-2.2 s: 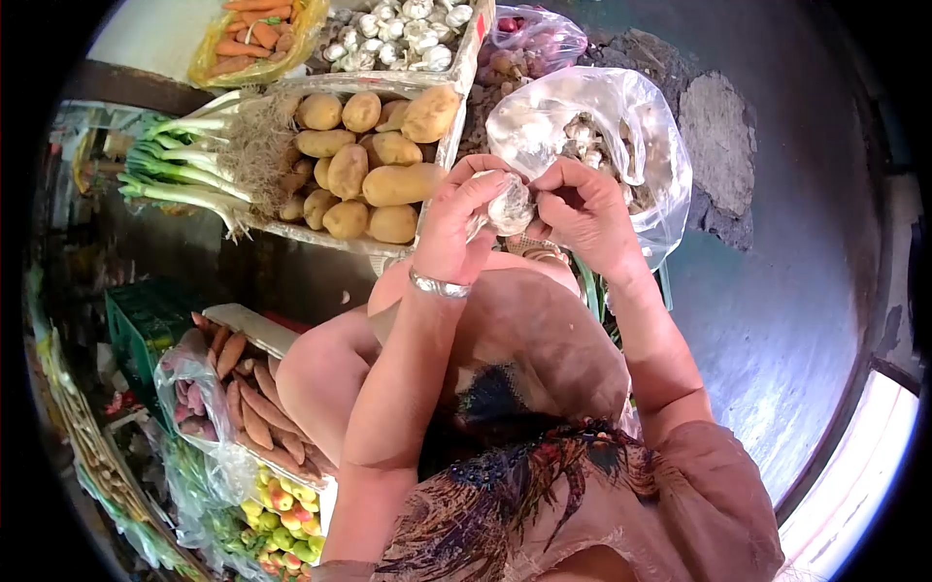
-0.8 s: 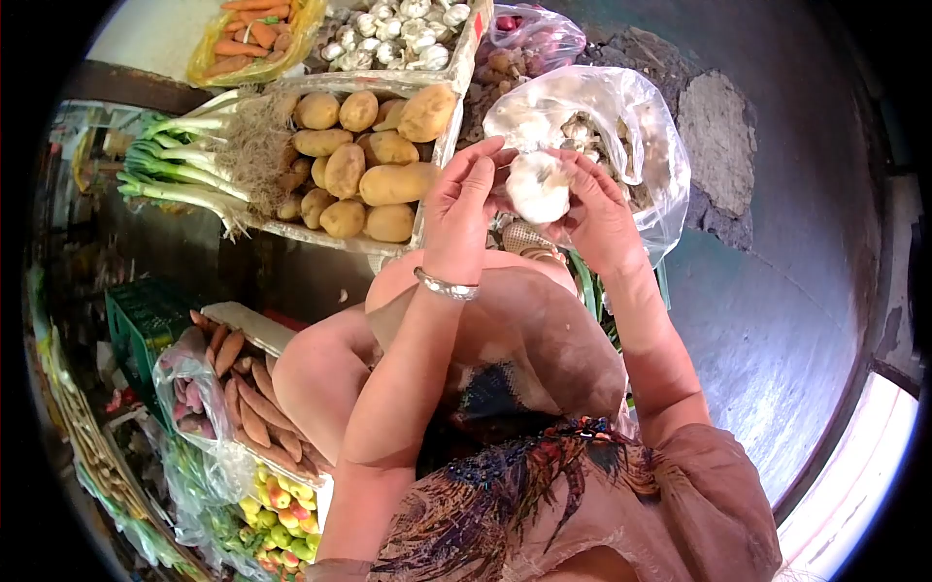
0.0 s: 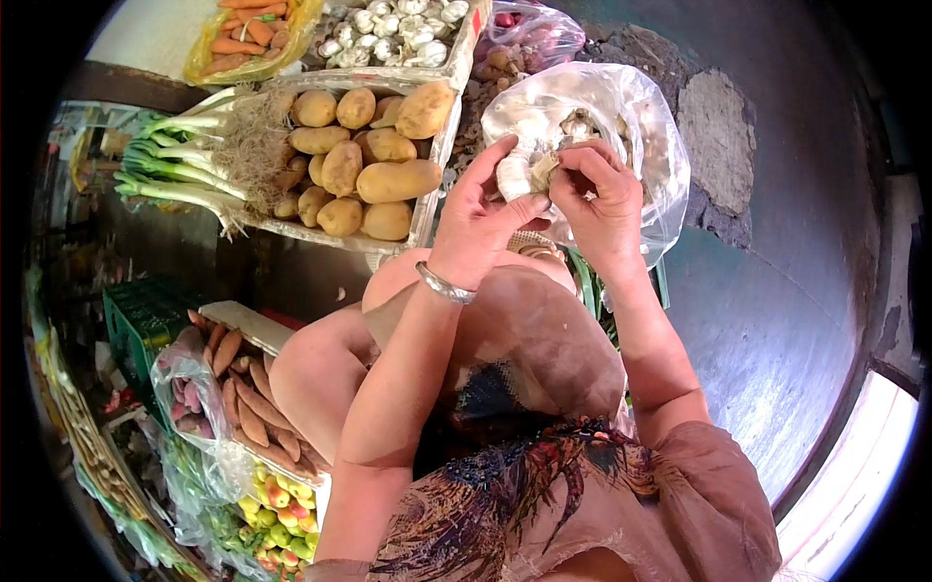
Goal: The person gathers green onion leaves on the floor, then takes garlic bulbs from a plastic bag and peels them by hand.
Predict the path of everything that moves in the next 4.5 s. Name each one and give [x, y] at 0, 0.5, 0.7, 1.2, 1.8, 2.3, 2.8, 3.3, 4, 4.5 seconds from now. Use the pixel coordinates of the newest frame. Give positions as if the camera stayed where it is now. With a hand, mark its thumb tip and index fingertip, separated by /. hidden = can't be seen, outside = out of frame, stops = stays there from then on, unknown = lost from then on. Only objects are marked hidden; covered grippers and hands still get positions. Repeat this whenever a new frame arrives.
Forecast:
white garlic bulb: [523, 173] [518, 172] [517, 173] [513, 172] [513, 200] [511, 203] [509, 203] [520, 207] [512, 202] [506, 192]
left hand: [537, 195]/[521, 139] [537, 191]/[514, 139] [537, 192]/[509, 140] [529, 187]/[507, 148] [489, 165]/[520, 157] [492, 159]/[521, 159] [488, 158]/[521, 163] [497, 157]/[542, 181] [510, 164]/[525, 169] [513, 164]/[518, 159]
right hand: [554, 177]/[557, 168] [554, 176]/[554, 168] [552, 177]/[554, 171] [556, 175]/[559, 173] [567, 173]/[566, 177] [534, 189]/[540, 187] [534, 192]/[537, 189] [555, 182]/[551, 185] [540, 201]/[541, 194] [539, 199]/[542, 196]

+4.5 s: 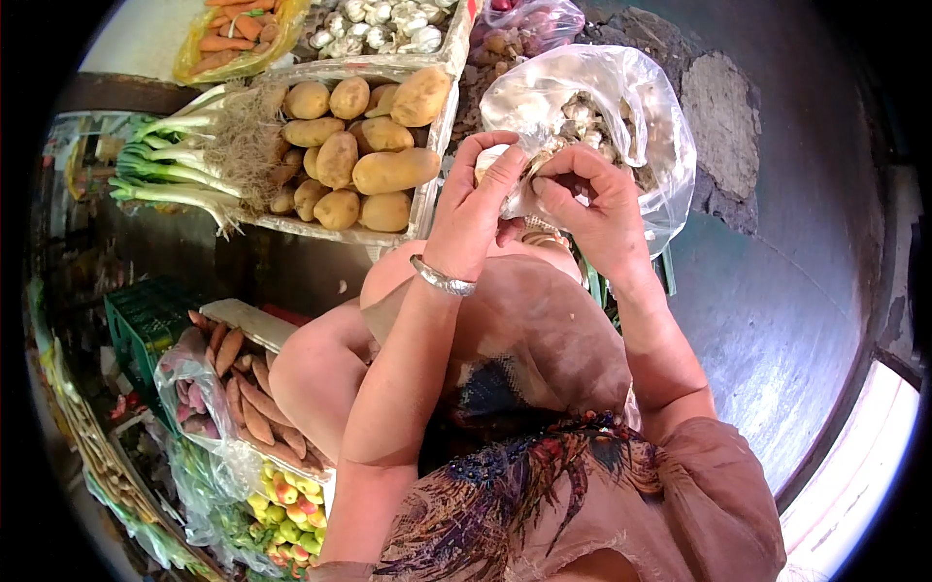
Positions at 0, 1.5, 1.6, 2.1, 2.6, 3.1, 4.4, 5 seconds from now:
white garlic bulb: [507, 180] [519, 162] [518, 164] [519, 165] [505, 161] [517, 172] [500, 161] [527, 169]
left hand: [513, 151]/[519, 145] [534, 166]/[517, 129] [526, 168]/[514, 132] [497, 164]/[511, 131] [482, 174]/[499, 119] [504, 182]/[520, 127] [471, 163]/[492, 119] [528, 186]/[527, 139]
right hand: [541, 188]/[545, 185] [576, 165]/[576, 166] [574, 165]/[572, 165] [589, 152]/[579, 144] [541, 181]/[536, 166] [558, 168]/[548, 156] [532, 177]/[528, 167] [570, 148]/[556, 127]

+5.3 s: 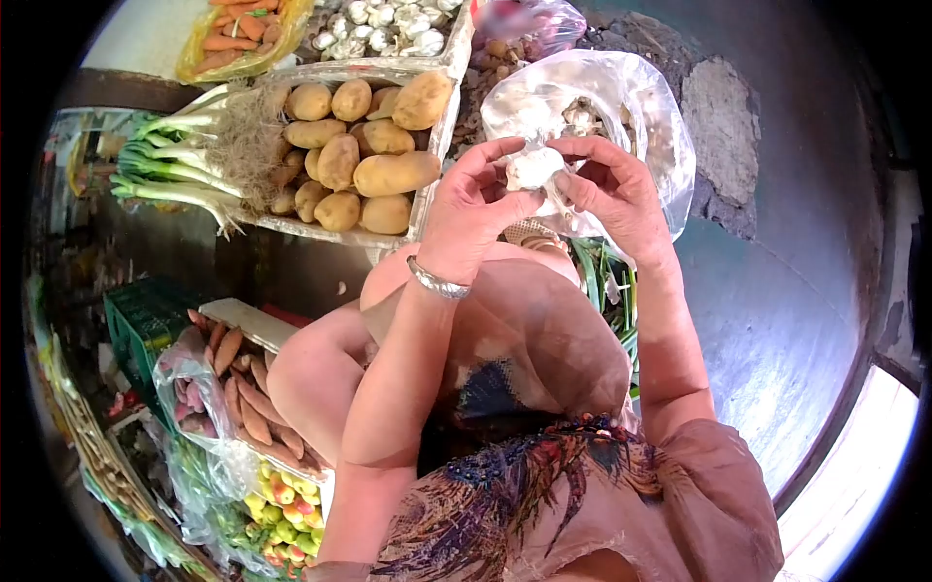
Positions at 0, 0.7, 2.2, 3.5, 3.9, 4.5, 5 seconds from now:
white garlic bulb: [533, 170] [533, 184] [530, 199] [512, 188] [505, 187] [501, 181] hidden
left hand: [538, 193]/[526, 141] [531, 183]/[530, 149] [532, 211]/[529, 158] [489, 178]/[517, 141] [472, 173]/[504, 142] [471, 169]/[497, 133] [491, 151]/[496, 135]
right hand: [559, 179]/[554, 150] [560, 182]/[560, 175] [561, 194]/[554, 178] [551, 187]/[540, 170] [540, 190]/[533, 179] [553, 165]/[540, 157] [493, 133]/[483, 135]

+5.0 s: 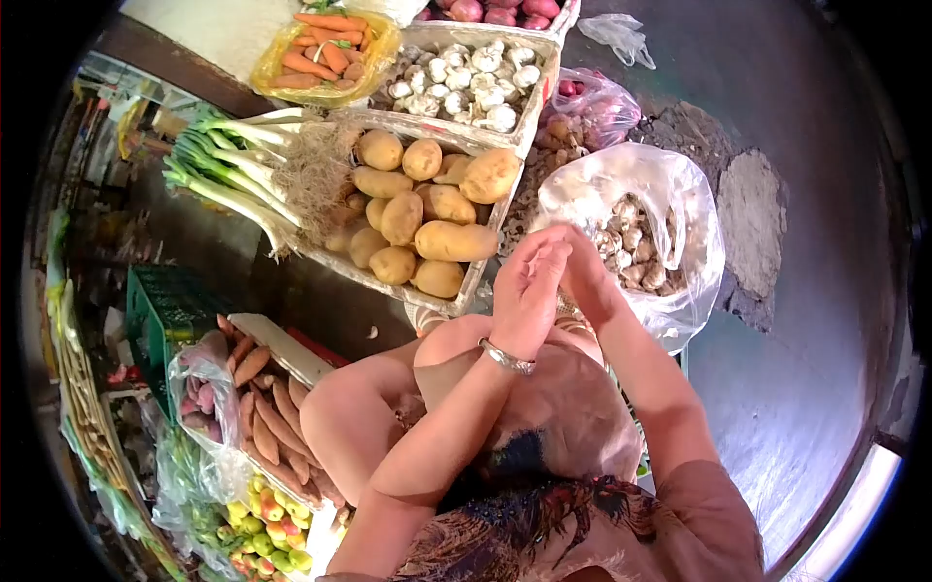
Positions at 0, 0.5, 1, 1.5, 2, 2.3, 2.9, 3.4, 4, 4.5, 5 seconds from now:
long-stemmed garlic bulb: hidden hidden hidden hidden [568, 219] [482, 228] [470, 207] [514, 208] [471, 201] [464, 202] [463, 199]
left hand: [562, 251]/[565, 234] [550, 249]/[557, 235] [550, 252]/[562, 240] [562, 256]/[574, 246] [566, 268]/[541, 179] [492, 245]/[493, 195] [429, 175]/[468, 177] [469, 172]/[509, 192] [450, 175]/[488, 186] [442, 162]/[489, 194] [439, 165]/[483, 192]
right hand: [553, 222]/[542, 221] [567, 210]/[558, 210] [659, 280]/[667, 271] [643, 284]/[660, 267] [595, 197]/[572, 188] [500, 179]/[500, 206] [479, 185]/[473, 186] [539, 162]/[516, 204] [515, 164]/[500, 179] [492, 213]/[497, 189] [504, 201]/[498, 192]

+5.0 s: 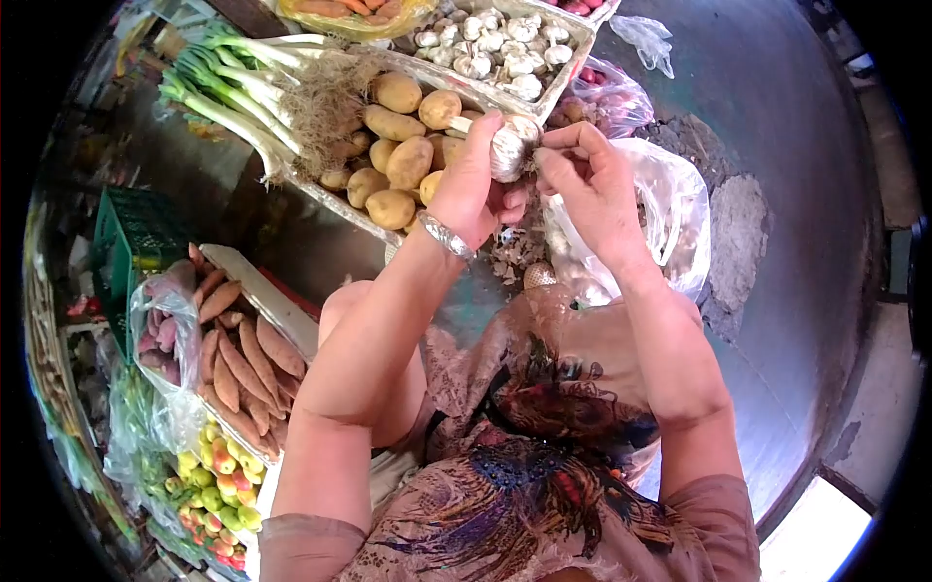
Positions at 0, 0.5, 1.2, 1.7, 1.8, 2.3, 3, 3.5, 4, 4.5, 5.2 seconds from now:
long-stemmed garlic bulb: [511, 148] [528, 138] [516, 133] [511, 137] [513, 137] [514, 139] [520, 145] [521, 163] [512, 160] [514, 174] [514, 154]
left hand: [497, 109]/[532, 146] [497, 119]/[525, 108] [515, 153]/[508, 101] [528, 164]/[507, 106] [530, 166]/[508, 107] [529, 171]/[513, 107] [533, 170]/[514, 114] [492, 149]/[515, 126] [475, 159]/[519, 115] [473, 172]/[521, 121] [502, 159]/[505, 128]
right hand: [551, 160]/[548, 150] [567, 138]/[559, 121] [553, 146]/[552, 106] [547, 155]/[553, 143] [548, 153]/[557, 145] [549, 147]/[561, 143] [555, 142]/[559, 143] [566, 140]/[557, 143] [582, 129]/[566, 123] [577, 129]/[570, 131] [505, 184]/[509, 129]

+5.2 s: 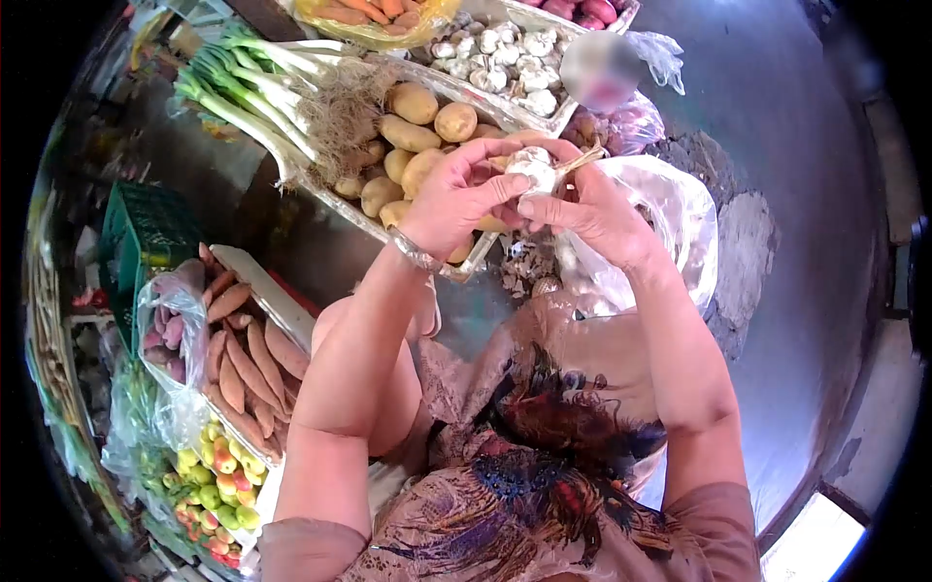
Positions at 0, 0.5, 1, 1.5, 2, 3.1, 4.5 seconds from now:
long-stemmed garlic bulb: [532, 173] [513, 180] hidden hidden hidden hidden hidden
left hand: [520, 178]/[524, 147] [481, 198]/[487, 186] [498, 243]/[500, 222] [491, 258]/[489, 245] [513, 274]/[513, 253] [598, 370]/[613, 355] [597, 357]/[611, 345]
right hand: [523, 203]/[527, 148] [500, 193]/[518, 180] [455, 101]/[463, 86] [397, 134]/[399, 140] [475, 194]/[474, 182] [614, 291]/[619, 280] [635, 240]/[618, 231]

